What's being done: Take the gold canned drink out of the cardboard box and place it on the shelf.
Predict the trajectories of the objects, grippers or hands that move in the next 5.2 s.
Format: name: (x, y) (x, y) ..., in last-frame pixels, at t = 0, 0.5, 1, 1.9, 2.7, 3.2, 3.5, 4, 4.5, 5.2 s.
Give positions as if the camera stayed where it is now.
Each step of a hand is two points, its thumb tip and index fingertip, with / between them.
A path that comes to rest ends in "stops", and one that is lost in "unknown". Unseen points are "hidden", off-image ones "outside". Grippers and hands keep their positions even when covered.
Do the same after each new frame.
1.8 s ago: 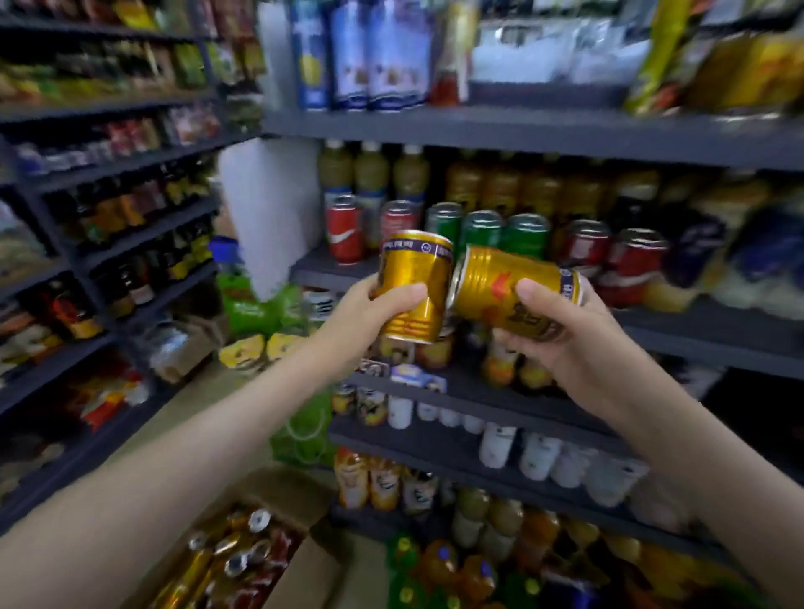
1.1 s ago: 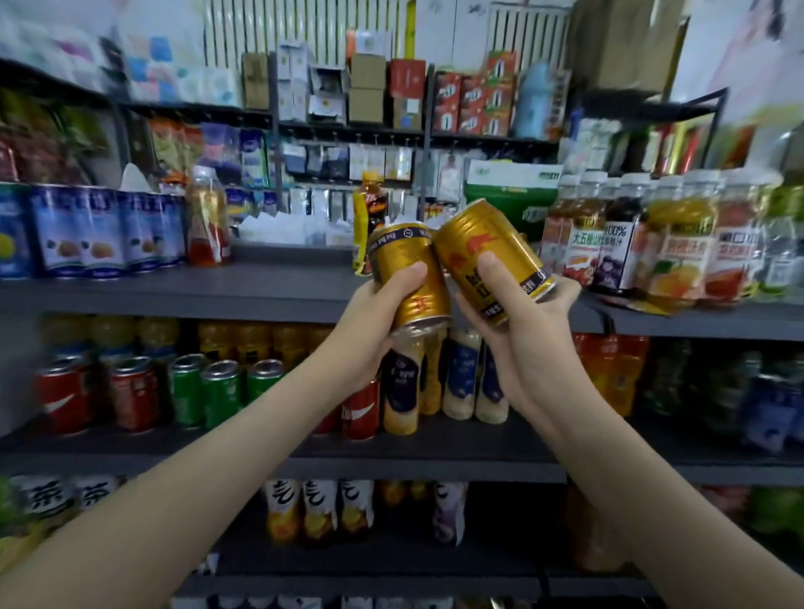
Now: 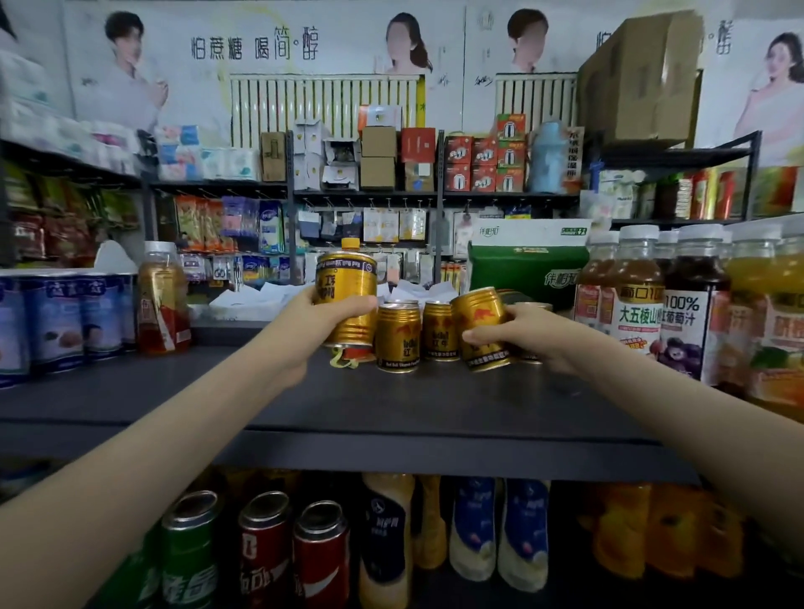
gold Red Bull can: (347, 299) (314, 318) (348, 354) (448, 363) (500, 341) (497, 342) (487, 337) stops
gold Red Bull can: (481, 329) (442, 338) stops
left hand: (378, 302)/(361, 289) (345, 301)/(311, 309) (375, 339)/(354, 324) (454, 338)/(423, 324) (403, 332)/(394, 303) (383, 355)/(374, 307) (345, 330)/(343, 317) outside unknown
right hand: (452, 338)/(474, 324) (431, 353)/(442, 329) (414, 339)/(435, 245) (424, 376)/(418, 339) (477, 343)/(507, 319) (487, 341)/(518, 326) (418, 356)/(432, 342) outside unknown

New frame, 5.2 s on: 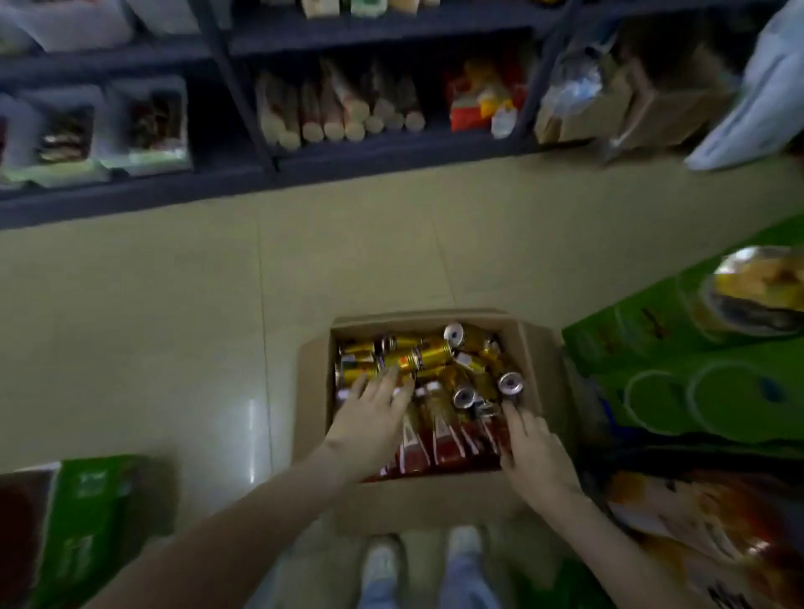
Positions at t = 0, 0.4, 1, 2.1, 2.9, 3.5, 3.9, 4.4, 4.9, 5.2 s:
gold Red Bull can: (457, 384) (457, 384) (439, 380) (379, 395) hidden hidden hidden hidden hidden hidden
gold Red Bull can: (433, 354) (433, 354) (433, 354) (470, 386) hidden hidden hidden hidden hidden hidden
left hand: (402, 413)/(413, 366) (412, 421)/(413, 386) (447, 364)/(438, 373) (395, 391)/(384, 392) unknown
right hand: (502, 444)/(503, 393) (461, 413)/(462, 377) (443, 417)/(444, 379) (469, 408)/(462, 364) unknown

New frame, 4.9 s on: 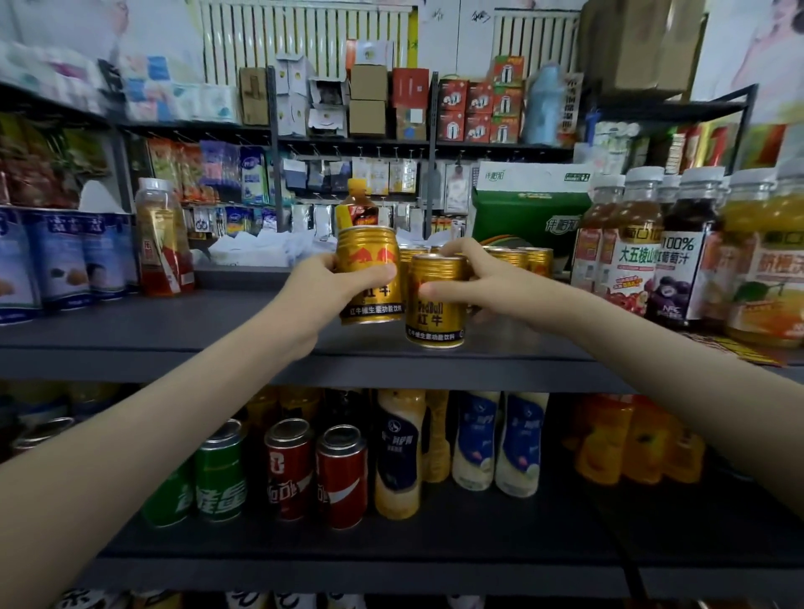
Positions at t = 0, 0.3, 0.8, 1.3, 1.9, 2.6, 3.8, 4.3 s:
gold Red Bull can: (369, 275) (380, 275) (388, 285) (396, 295) (417, 288) (410, 287) hidden hidden
gold Red Bull can: (436, 300) (489, 291) (560, 285) (554, 284) (555, 274) stops
left hand: (397, 267)/(381, 258) (407, 272)/(389, 258) (419, 287)/(397, 262) (422, 300)/(406, 263) (425, 297)/(422, 258) (404, 286)/(407, 244) unknown
right hand: (423, 292)/(433, 258) (471, 290)/(482, 249) (556, 284)/(555, 264) (555, 282)/(540, 251) (437, 280)/(419, 245) (426, 296)/(425, 238) outside unknown

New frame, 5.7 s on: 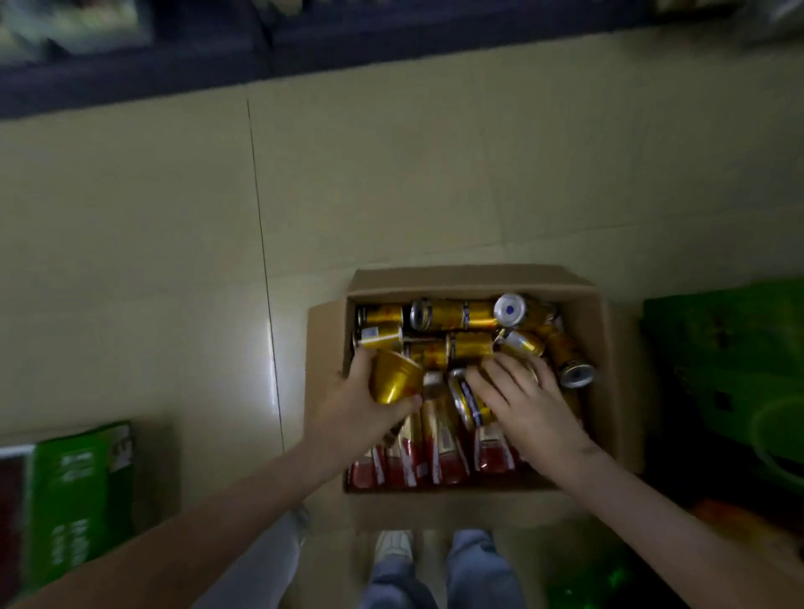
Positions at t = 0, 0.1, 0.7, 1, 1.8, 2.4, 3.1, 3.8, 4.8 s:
gold Red Bull can: (394, 378) (427, 381) hidden hidden hidden hidden hidden hidden hidden
gold Red Bull can: (485, 392) (530, 418) hidden hidden hidden hidden hidden hidden hidden
left hand: (429, 398)/(388, 351) (476, 416)/(419, 346) unknown
right hand: (516, 435)/(477, 370) (563, 466)/(516, 382) unknown

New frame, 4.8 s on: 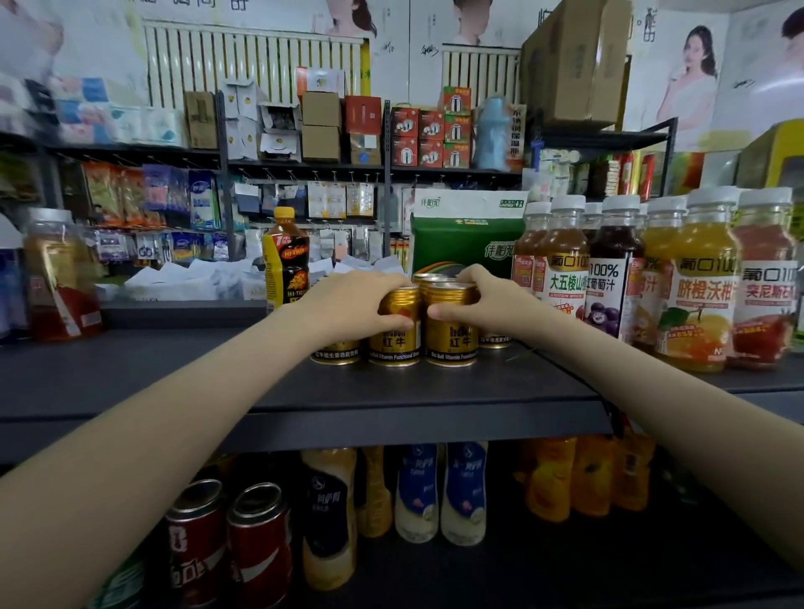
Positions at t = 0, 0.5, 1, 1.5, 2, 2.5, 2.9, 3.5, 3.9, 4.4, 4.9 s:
left hand: (418, 317)/(417, 293) (414, 314)/(406, 271) (78, 532)/(89, 466) unknown
right hand: (427, 309)/(451, 280) (439, 320)/(451, 268) (105, 534)/(96, 488) unknown

